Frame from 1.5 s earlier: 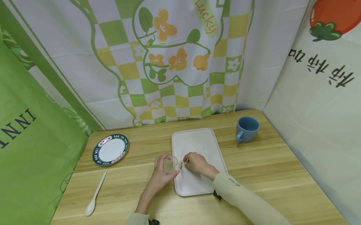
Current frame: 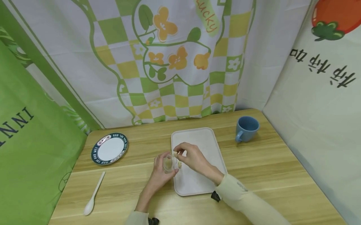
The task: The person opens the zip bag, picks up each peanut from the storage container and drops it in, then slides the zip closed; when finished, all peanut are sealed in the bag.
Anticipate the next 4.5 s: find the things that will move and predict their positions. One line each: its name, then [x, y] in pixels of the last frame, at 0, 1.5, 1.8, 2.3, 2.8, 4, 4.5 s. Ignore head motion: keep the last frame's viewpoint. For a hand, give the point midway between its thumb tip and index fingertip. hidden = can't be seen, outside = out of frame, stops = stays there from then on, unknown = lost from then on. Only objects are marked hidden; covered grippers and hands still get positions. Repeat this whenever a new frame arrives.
small clear zip bag: [170, 164] [169, 164] [169, 164] [168, 164] [168, 163] [165, 164] [162, 168]
peanut: [179, 165] [179, 165] [179, 166] [180, 160] [174, 151] hidden hidden
left hand: [176, 160] [175, 161] [175, 161] [175, 160] [175, 160] [173, 160] [165, 158]
right hand: [178, 152] [180, 159] [181, 161] [183, 159] [176, 150] [175, 166] [173, 164]

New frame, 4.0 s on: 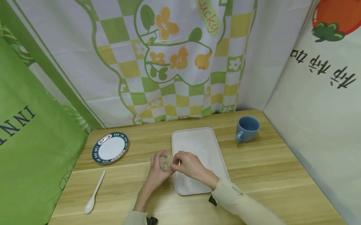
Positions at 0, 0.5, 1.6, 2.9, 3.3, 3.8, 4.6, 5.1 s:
small clear zip bag: [166, 164] [163, 167] [158, 171] [160, 173] stops
left hand: [173, 160] [165, 158] [154, 163] [158, 164] stops
right hand: [175, 166] [174, 163] [162, 162] [161, 164] [162, 164] stops

